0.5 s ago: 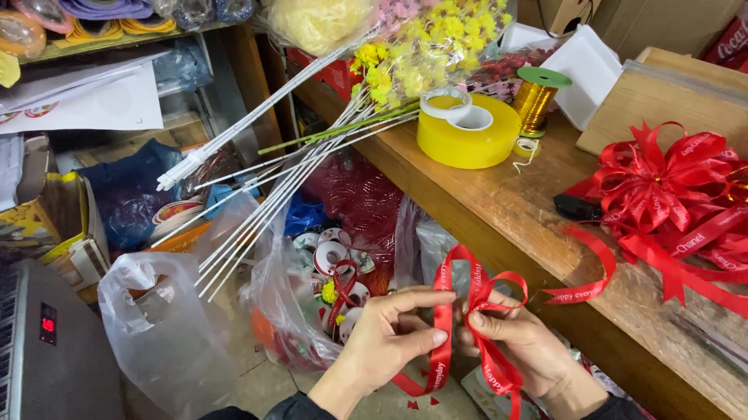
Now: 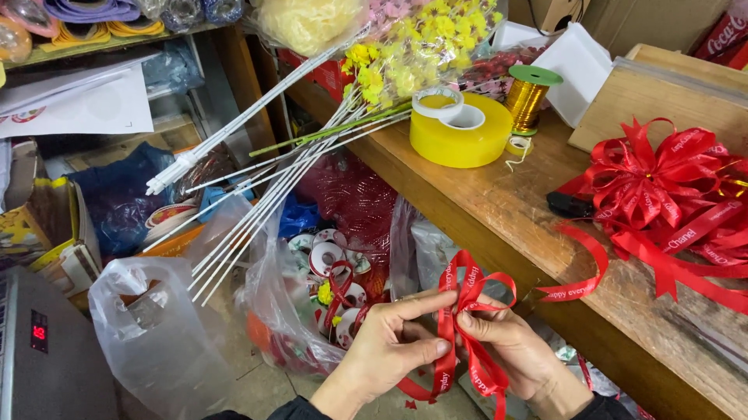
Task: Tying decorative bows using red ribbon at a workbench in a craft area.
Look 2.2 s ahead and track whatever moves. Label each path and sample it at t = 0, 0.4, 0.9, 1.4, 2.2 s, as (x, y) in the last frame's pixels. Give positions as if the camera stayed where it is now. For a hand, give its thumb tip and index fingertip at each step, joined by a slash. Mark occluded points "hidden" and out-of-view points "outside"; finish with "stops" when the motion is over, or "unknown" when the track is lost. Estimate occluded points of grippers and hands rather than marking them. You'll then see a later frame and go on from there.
red ribbon bow with white lettering: (465, 308) (461, 311) (475, 294) (517, 268) (513, 299)
left hand: (445, 347)/(455, 296) (447, 343)/(456, 294) (432, 330)/(439, 281) (419, 312)/(481, 344) (377, 267)/(378, 261)
right hand: (457, 317)/(442, 300) (454, 316)/(441, 299) (468, 303)/(464, 288) (514, 272)/(512, 269) (505, 313)/(506, 302)

